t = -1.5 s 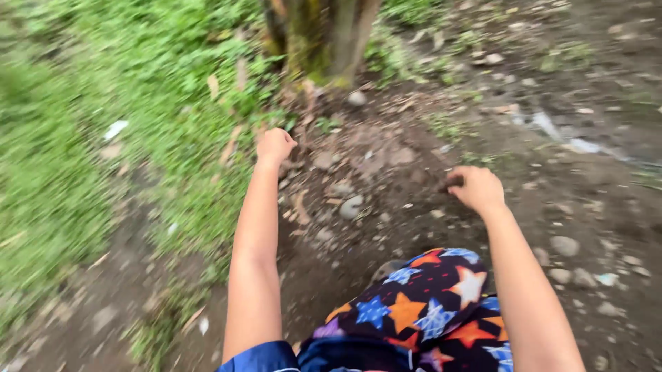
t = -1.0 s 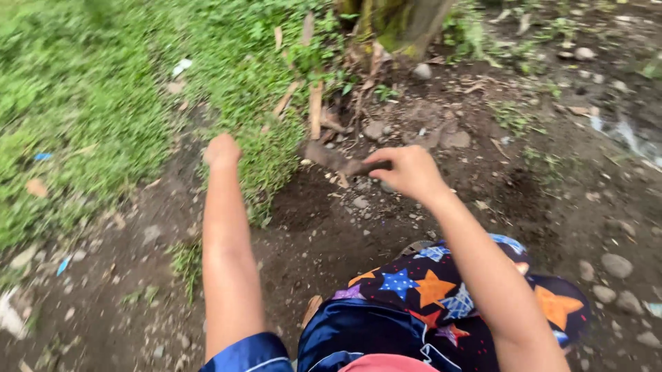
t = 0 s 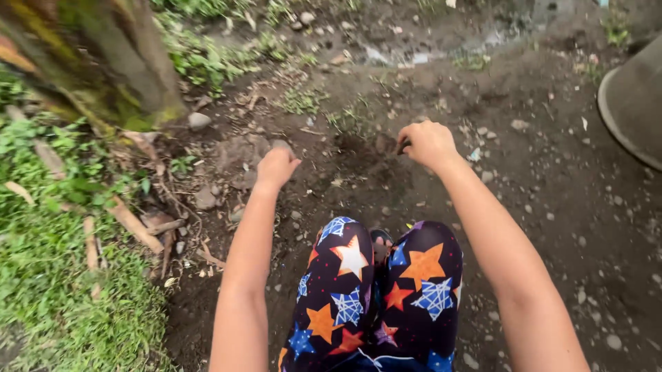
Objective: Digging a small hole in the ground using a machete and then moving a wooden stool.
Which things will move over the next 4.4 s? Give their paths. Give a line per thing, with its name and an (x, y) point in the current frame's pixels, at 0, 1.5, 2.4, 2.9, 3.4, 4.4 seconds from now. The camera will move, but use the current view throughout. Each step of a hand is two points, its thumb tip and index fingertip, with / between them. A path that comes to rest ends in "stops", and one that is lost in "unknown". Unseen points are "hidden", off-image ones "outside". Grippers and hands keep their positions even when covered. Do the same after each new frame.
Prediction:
rusty machete: (393, 146) (403, 117) (402, 115) (401, 117) (400, 116) (394, 119)
left hand: (299, 163)/(293, 162) (348, 142)/(343, 131) (348, 125)/(344, 121) (341, 136)/(338, 127) (364, 147)/(360, 142) (343, 141)/(341, 138)
right hand: (406, 155)/(401, 147) (408, 114)/(413, 108) (406, 113)/(410, 104) (404, 113)/(410, 105) (403, 113)/(408, 105) (398, 121)/(407, 116)

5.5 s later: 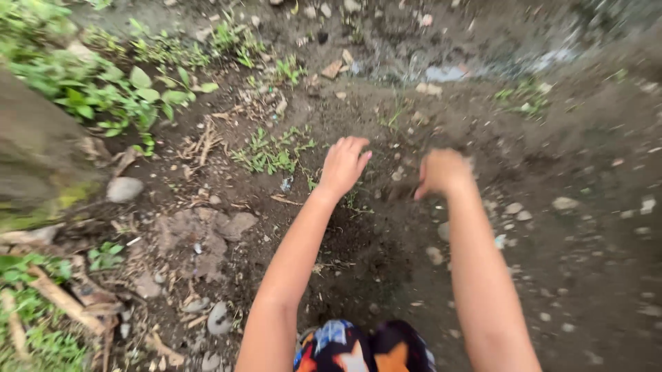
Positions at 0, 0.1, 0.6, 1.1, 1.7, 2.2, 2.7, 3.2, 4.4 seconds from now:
rusty machete: (401, 192) (410, 192) (460, 220) (437, 242) (72, 344) outside outside outside outside
left hand: (370, 155)/(366, 142) (372, 150)/(363, 127) (213, 167)/(194, 135) (100, 253)/(74, 212) outside outside outside outside outside
right hand: (420, 201)/(427, 182) (419, 198)/(438, 181) (482, 236)/(494, 211) (493, 249)/(482, 199) (110, 343)/(120, 286) outside outside outside outside

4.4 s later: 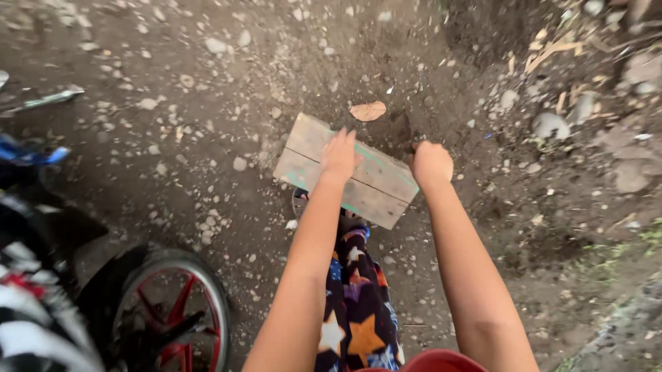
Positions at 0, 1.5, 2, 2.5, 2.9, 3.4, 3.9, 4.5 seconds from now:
rusty machete: (405, 137) (525, 282) (459, 343) (457, 259) (401, 217) (390, 181) (315, 74) (295, 141)
small wooden stool: (348, 172) (357, 227) (315, 216) (250, 221) (237, 213) (265, 192) (205, 92) (211, 303)
left hand: (360, 156)/(352, 129) (386, 237)/(351, 194) (349, 211)/(319, 168) (274, 227)/(243, 190) (256, 217)/(225, 189) (282, 205)/(259, 169) (260, 137)/(227, 69) (218, 136)/(148, 82)
right hand: (409, 156)/(415, 149) (554, 344)/(571, 312) outside (486, 312)/(498, 277) (438, 278)/(459, 249) (413, 244)/(435, 221) (361, 153)/(371, 130) (333, 194)/(337, 167)

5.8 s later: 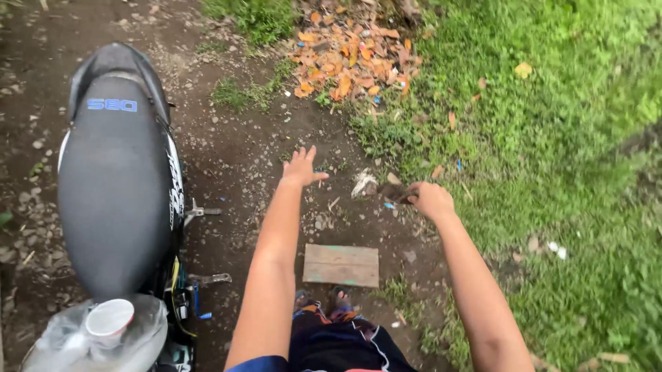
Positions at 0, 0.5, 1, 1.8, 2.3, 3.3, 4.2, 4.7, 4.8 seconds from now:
rusty machete: (398, 193) (408, 187) (452, 196) (475, 164) (529, 186) (569, 157) (582, 209) (592, 197) (575, 192)
left hand: (328, 178)/(313, 145) (340, 164)/(326, 134) (323, 167)/(311, 135) (414, 138)/(415, 93) (427, 134)/(432, 90) (517, 136)/(526, 93) (469, 128)/(476, 86) (444, 108)/(446, 62) (444, 109)/(446, 61)
right hand: (411, 201)/(412, 191) (422, 192)/(422, 184) (455, 207)/(462, 205) (483, 191)/(483, 186) (536, 217)/(537, 211) (573, 187)/(575, 181) (585, 235)/(590, 231) (599, 230)/(603, 223) (582, 223)/(587, 216)

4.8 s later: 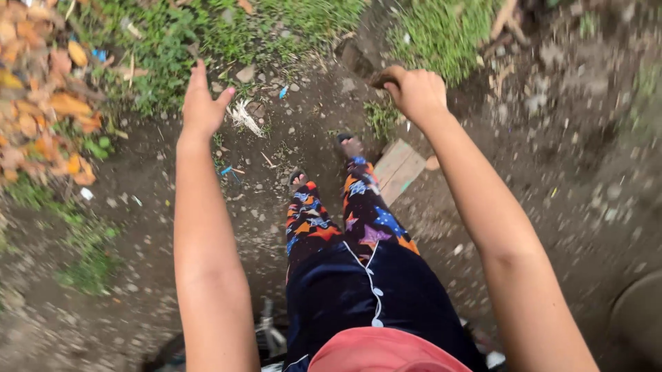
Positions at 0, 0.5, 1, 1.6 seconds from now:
rusty machete: (364, 66) (324, 62) (310, 96) (332, 100)
left hand: (233, 91)/(196, 59) (233, 104)/(190, 81) (260, 130)/(234, 109) (258, 156)/(255, 157)
right hand: (387, 85)/(388, 75) (347, 77)/(345, 72) (326, 106)/(328, 104) (334, 86)/(338, 80)

